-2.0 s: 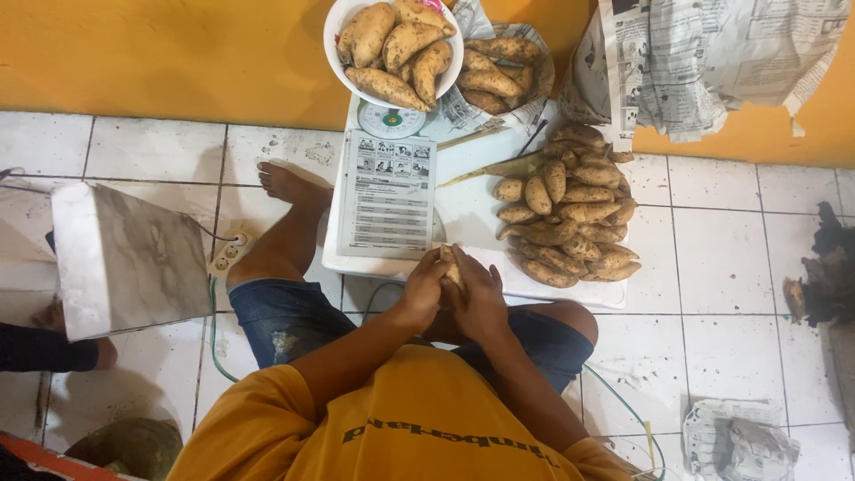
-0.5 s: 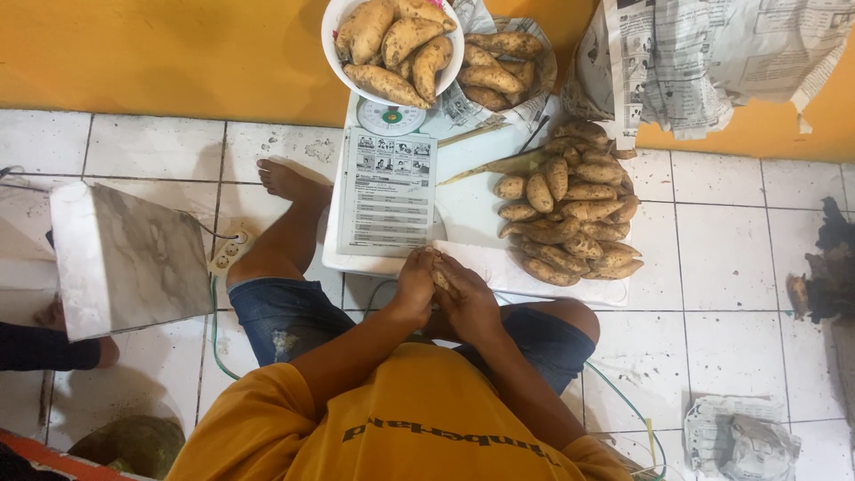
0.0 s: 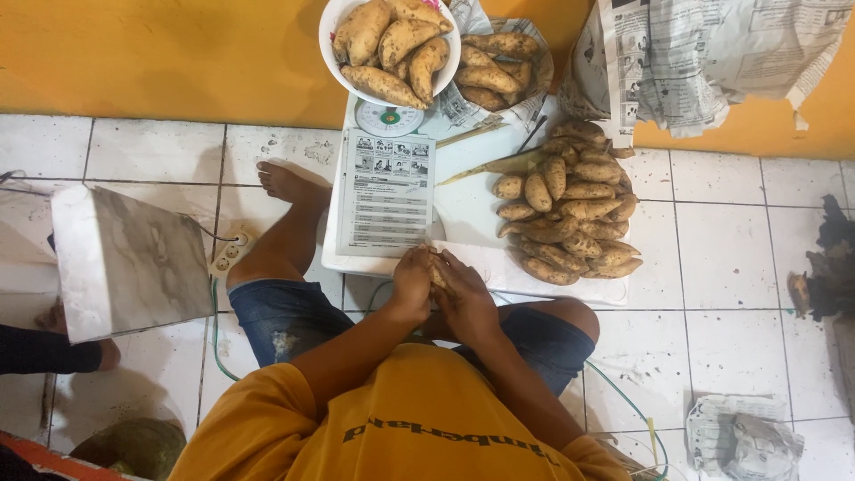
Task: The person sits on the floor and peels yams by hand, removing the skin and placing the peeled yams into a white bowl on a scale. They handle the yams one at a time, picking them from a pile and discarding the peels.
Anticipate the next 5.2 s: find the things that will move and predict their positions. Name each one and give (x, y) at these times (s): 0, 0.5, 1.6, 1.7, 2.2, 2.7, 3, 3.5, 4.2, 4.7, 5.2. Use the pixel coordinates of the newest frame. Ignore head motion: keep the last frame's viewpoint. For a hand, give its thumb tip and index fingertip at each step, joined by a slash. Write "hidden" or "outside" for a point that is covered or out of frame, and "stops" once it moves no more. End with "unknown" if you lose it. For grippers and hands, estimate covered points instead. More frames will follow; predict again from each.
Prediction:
speckled tapered yam: (437, 273) (453, 273) (460, 283) (461, 283) (459, 286) (456, 288) (457, 290) (456, 289) (453, 288) (449, 274) (450, 261)
left hand: (418, 246)/(429, 254) (436, 243)/(435, 254) (463, 265)/(458, 281) (468, 269)/(464, 286) (463, 269)/(464, 286) (463, 266)/(463, 287) (461, 267)/(467, 288) (460, 275)/(463, 285) (456, 268)/(455, 284) (450, 259)/(456, 251) (451, 258)/(447, 245)
right hand: (433, 287)/(434, 259) (448, 288)/(456, 266) (478, 271)/(472, 257) (472, 270)/(466, 256) (470, 271)/(465, 253) (474, 272)/(463, 258) (471, 269)/(467, 248) (467, 271)/(464, 249) (464, 274)/(461, 250) (448, 282)/(456, 249) (446, 285)/(461, 255)

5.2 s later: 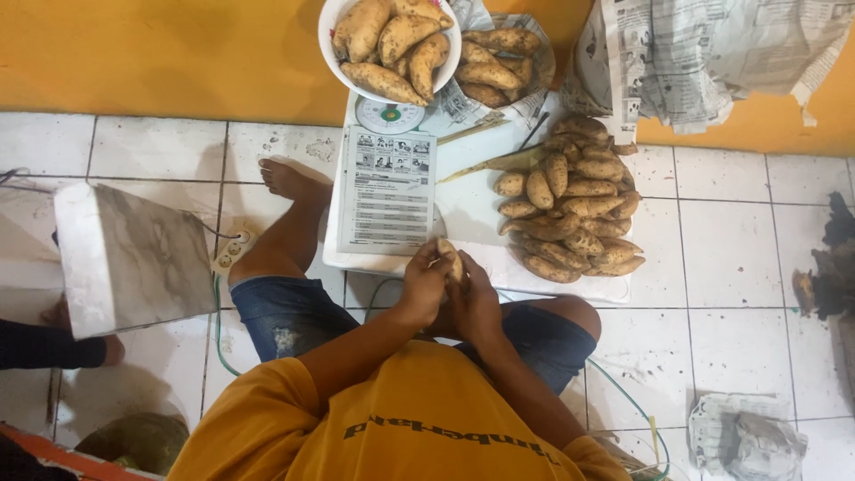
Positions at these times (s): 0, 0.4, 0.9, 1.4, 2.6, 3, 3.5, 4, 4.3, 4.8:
speckled tapered yam: (450, 259) (451, 286) (456, 275) (462, 280) (534, 312) (498, 320) (464, 269) (438, 141) (405, 84) (375, 62)
left hand: (451, 257)/(447, 244) (454, 218)/(446, 256) (438, 210)/(435, 246) (446, 212)/(440, 251) (460, 271)/(448, 280) (423, 239)/(417, 253) (422, 227)/(419, 251) (422, 228)/(416, 250) stops
right hand: (448, 283)/(461, 253) (454, 285)/(459, 281) (450, 285)/(467, 269) (451, 282)/(461, 279) (566, 279)/(534, 299) (502, 289)/(504, 281) (470, 244)/(461, 233) (431, 157)/(444, 114) (397, 106)/(420, 54) (361, 84)/(381, 41)

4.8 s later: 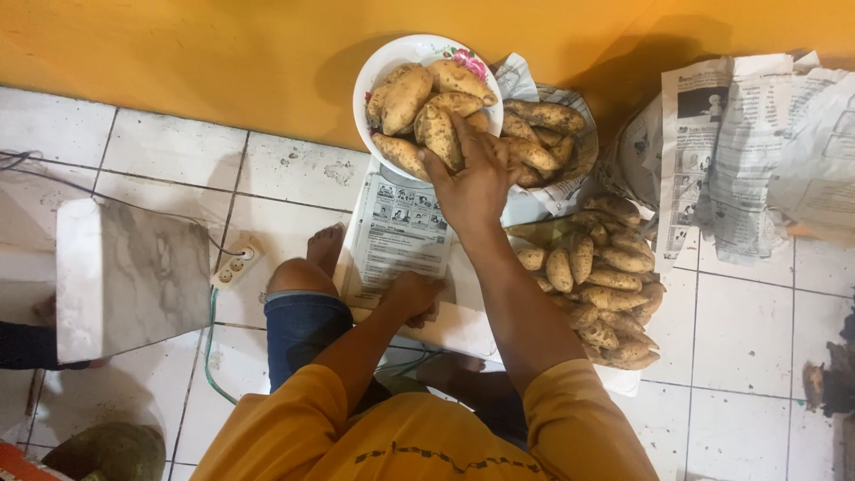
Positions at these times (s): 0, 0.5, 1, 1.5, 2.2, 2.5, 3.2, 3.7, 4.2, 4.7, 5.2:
speckled tapered yam: (440, 135) (450, 162) stops
slender curved yam: (581, 258) (581, 258) (581, 258) (588, 262) (529, 328) (515, 353) (503, 366) (491, 380) (507, 385) (524, 395) (509, 389)
left hand: (446, 287)/(433, 311) (445, 285)/(434, 311) (445, 285)/(436, 311) (434, 308)/(430, 309) (501, 344)/(495, 301) (520, 356)/(525, 327) (510, 350)/(508, 351) (479, 325)/(493, 346) (533, 392)/(521, 404) (531, 404)/(536, 366) (514, 374)/(516, 363)
right hand: (420, 155)/(451, 115) (427, 170)/(475, 131) (535, 289)/(551, 268) (567, 263)/(601, 247) (549, 353)/(545, 335) (535, 365)/(526, 358) (498, 398)/(509, 368) (469, 402)/(492, 374) (534, 401)/(504, 394) (563, 388)/(514, 424) (519, 389)/(507, 360)

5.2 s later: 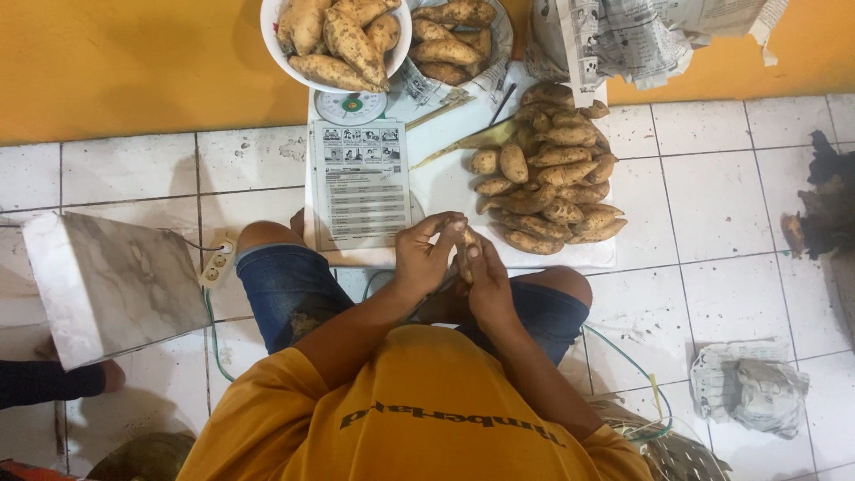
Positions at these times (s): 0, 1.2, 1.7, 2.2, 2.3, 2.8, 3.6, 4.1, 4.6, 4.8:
slender curved yam: (466, 249) (484, 238) (485, 239) (500, 258) (503, 266) (525, 275) (508, 258) (505, 162) (482, 144) (485, 137)
left hand: (461, 223)/(462, 216) (476, 246)/(479, 243) (477, 248)/(481, 239) (496, 270)/(500, 271) (501, 270)/(503, 266) (530, 272)/(527, 262) (511, 257)/(514, 251) (508, 165)/(500, 158) (487, 151)/(479, 129) (493, 148)/(487, 120)
right hand: (475, 244)/(462, 230) (511, 226)/(492, 213) (494, 240)/(495, 219) (509, 259)/(509, 235) (514, 261)/(514, 239) (540, 264)/(540, 243) (526, 249)/(522, 226) (521, 182)/(516, 161) (487, 165)/(494, 141) (493, 159)/(499, 135)

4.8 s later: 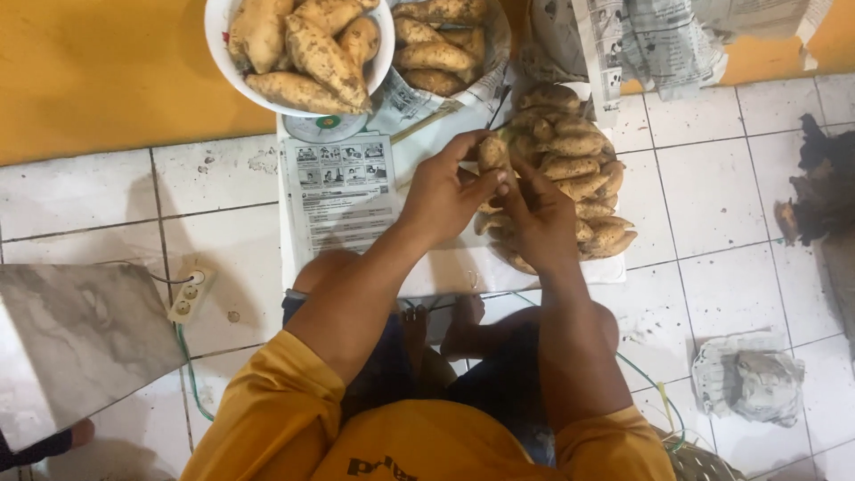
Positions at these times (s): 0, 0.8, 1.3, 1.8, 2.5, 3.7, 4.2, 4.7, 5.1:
slender curved yam: (493, 159) (485, 138) (474, 150) (476, 143) (462, 150) (475, 153) (479, 154) (478, 158) (482, 160)
left hand: (504, 174)/(495, 138) (464, 160)/(460, 132) (462, 144)/(462, 147) (473, 168)/(472, 143) (456, 117)/(451, 118) (461, 147)/(460, 149) (463, 172)/(474, 143) (468, 174)/(466, 147) (470, 180)/(470, 167)
right hand: (503, 186)/(509, 154) (490, 152)/(508, 125) (495, 153)/(488, 133) (490, 153)/(488, 130) (462, 179)/(476, 147) (483, 169)/(485, 141) (491, 159)/(489, 140) (475, 166)/(488, 144) (490, 159)/(492, 137)

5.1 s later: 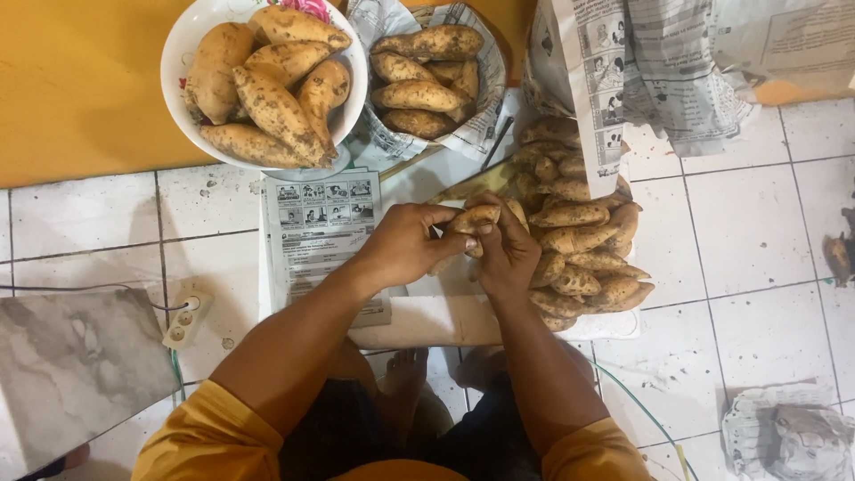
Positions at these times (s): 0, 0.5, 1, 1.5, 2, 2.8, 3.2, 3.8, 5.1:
slender curved yam: (476, 219) (471, 224) (445, 198) (452, 190) (450, 196) (437, 192) (441, 197) (455, 201) (461, 210)
left hand: (462, 243)/(463, 224) (469, 241)/(471, 217) (453, 206)/(443, 173) (444, 187)/(443, 177) (428, 172)/(432, 177) (447, 202)/(435, 163) (445, 210)/(436, 173) (439, 206)/(439, 187) (449, 187)/(440, 173)
right hand: (484, 219)/(488, 192) (496, 217)/(490, 188) (472, 226)/(468, 201) (470, 228)/(486, 199) (458, 232)/(477, 203) (451, 239)/(461, 219) (470, 229)/(473, 207) (470, 224)/(485, 205) (458, 239)/(480, 208)

